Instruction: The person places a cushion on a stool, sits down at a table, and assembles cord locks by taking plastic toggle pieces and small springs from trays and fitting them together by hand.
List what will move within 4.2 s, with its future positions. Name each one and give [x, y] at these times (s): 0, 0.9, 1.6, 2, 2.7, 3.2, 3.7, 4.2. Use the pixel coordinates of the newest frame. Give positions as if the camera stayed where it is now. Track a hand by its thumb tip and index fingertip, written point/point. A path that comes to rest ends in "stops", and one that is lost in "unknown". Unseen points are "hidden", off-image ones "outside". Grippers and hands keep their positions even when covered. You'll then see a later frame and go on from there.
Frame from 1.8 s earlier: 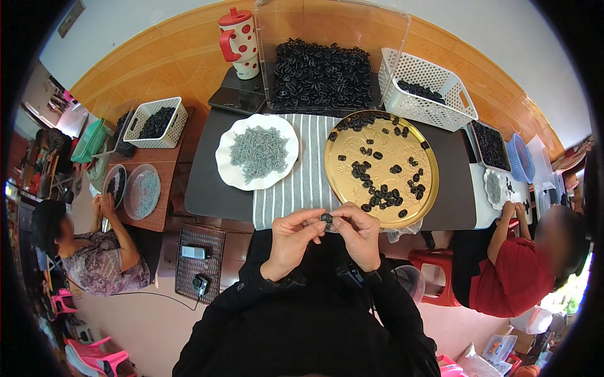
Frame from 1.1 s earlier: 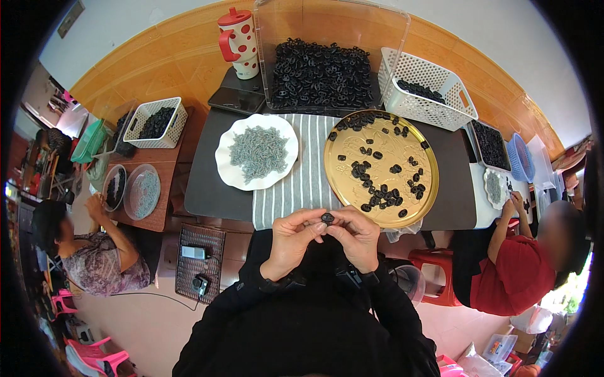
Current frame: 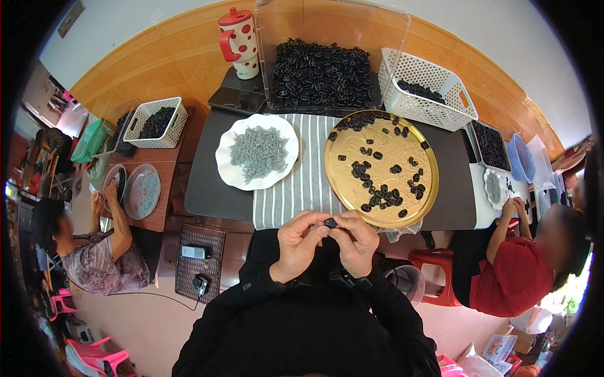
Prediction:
black oval cord lock housing: hidden hidden hidden hidden [356, 176] [325, 212] hidden hidden
black cord lock plunger: [342, 157] [342, 157] [342, 157] [342, 160] [345, 168] stops
left hand: [325, 227]/[328, 218] [307, 222]/[310, 213] [309, 206]/[310, 202] [310, 199]/[311, 197] [318, 207]/[319, 201] [323, 215]/[328, 205] [295, 202]/[299, 194] [312, 199]/[312, 195]
right hand: [331, 229]/[335, 217] [416, 117]/[413, 110] [363, 162]/[363, 157] [349, 162]/[346, 158] [359, 177]/[359, 169] [339, 204]/[335, 201] [355, 170]/[351, 166] [354, 174]/[353, 170]

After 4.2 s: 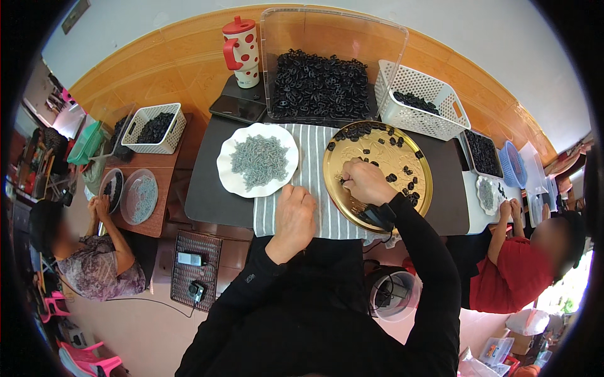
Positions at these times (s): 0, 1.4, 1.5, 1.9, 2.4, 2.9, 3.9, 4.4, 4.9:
black oval cord lock housing: hidden [296, 204] [296, 204] [296, 204] [296, 204] [296, 204] [297, 204] [296, 206] [315, 214]
black cord lock plunger: [343, 181] [331, 219] [331, 219] [330, 223] [335, 222] [332, 226] [343, 221] [330, 224] [326, 223]
left hand: [311, 207]/[312, 203] [322, 220]/[325, 222] [323, 220]/[325, 222] [323, 222]/[324, 226] [319, 217]/[326, 224] [325, 224]/[328, 226] [300, 216]/[298, 200] [296, 211]/[296, 203] [307, 217]/[312, 207]
right hand: [351, 183]/[350, 179] [337, 221]/[334, 213] [337, 222]/[334, 213] [336, 227]/[333, 217] [339, 224]/[337, 216] [335, 228]/[335, 220] [343, 225]/[344, 221] [331, 227]/[332, 218] [326, 227]/[328, 219]

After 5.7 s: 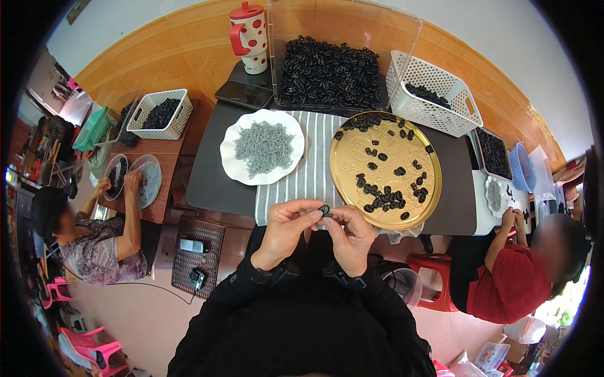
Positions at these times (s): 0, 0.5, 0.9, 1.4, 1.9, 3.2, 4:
black oval cord lock housing: [325, 209] [327, 215] [329, 215] [329, 216] [329, 217] [434, 73] hidden
black cord lock plunger: [327, 216] [328, 220] [330, 219] [330, 220] [330, 221] [434, 73] hidden
left hand: [317, 214]/[323, 204] [323, 224]/[329, 206] [324, 222]/[329, 205] [327, 227]/[331, 205] [327, 227]/[331, 207] [322, 224]/[328, 211] [318, 217]/[323, 209]
right hand: [327, 218]/[331, 210] [326, 225]/[331, 209] [330, 224]/[333, 210] [332, 225]/[336, 212] [332, 225]/[336, 213] [452, 91]/[451, 83] [384, 168]/[385, 162]

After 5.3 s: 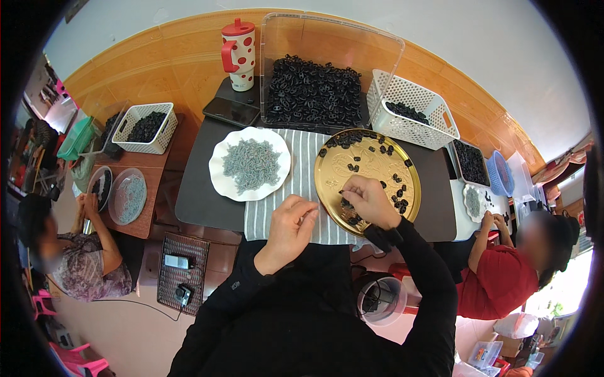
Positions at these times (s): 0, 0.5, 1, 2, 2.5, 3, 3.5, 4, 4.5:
black cord lock plunger: [342, 192] [329, 222] [320, 229] [320, 228] [316, 233] [308, 234] [311, 235] [314, 238] [318, 233]
small metal spring: hidden hidden hidden hidden [241, 188] [303, 233] [308, 234] [312, 237] [314, 235]
left hand: [314, 214]/[315, 205] [324, 226]/[331, 216] [316, 232]/[320, 218] [241, 182]/[241, 183] [245, 187]/[245, 185] [299, 226]/[303, 221] [304, 228]/[308, 226] [309, 237]/[312, 234] [308, 230]/[313, 221]
right hand: [346, 194]/[347, 195] [331, 228]/[332, 224] [323, 239]/[321, 230] [324, 232]/[325, 229] [320, 236]/[321, 233] [313, 236]/[311, 235] [315, 238]/[313, 236] [314, 239]/[313, 240] [321, 235]/[320, 236]

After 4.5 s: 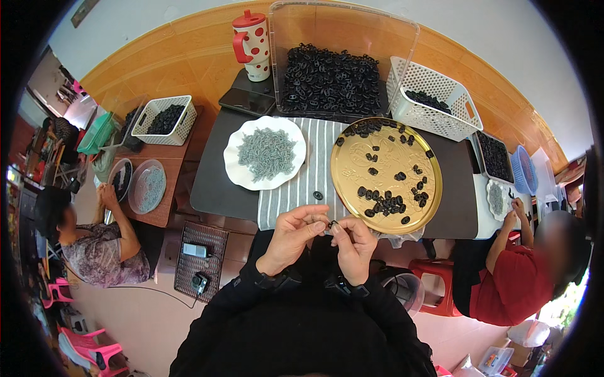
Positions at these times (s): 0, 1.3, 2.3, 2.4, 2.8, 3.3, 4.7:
black oval cord lock housing: [318, 195] [318, 195] [322, 213] [323, 216] [323, 218] [322, 220] [326, 223]
left hand: [322, 221]/[327, 212] [326, 229]/[330, 233] [316, 210]/[322, 204] [316, 213]/[323, 208] [316, 216]/[322, 211] [317, 220]/[323, 215] [319, 225]/[326, 217]

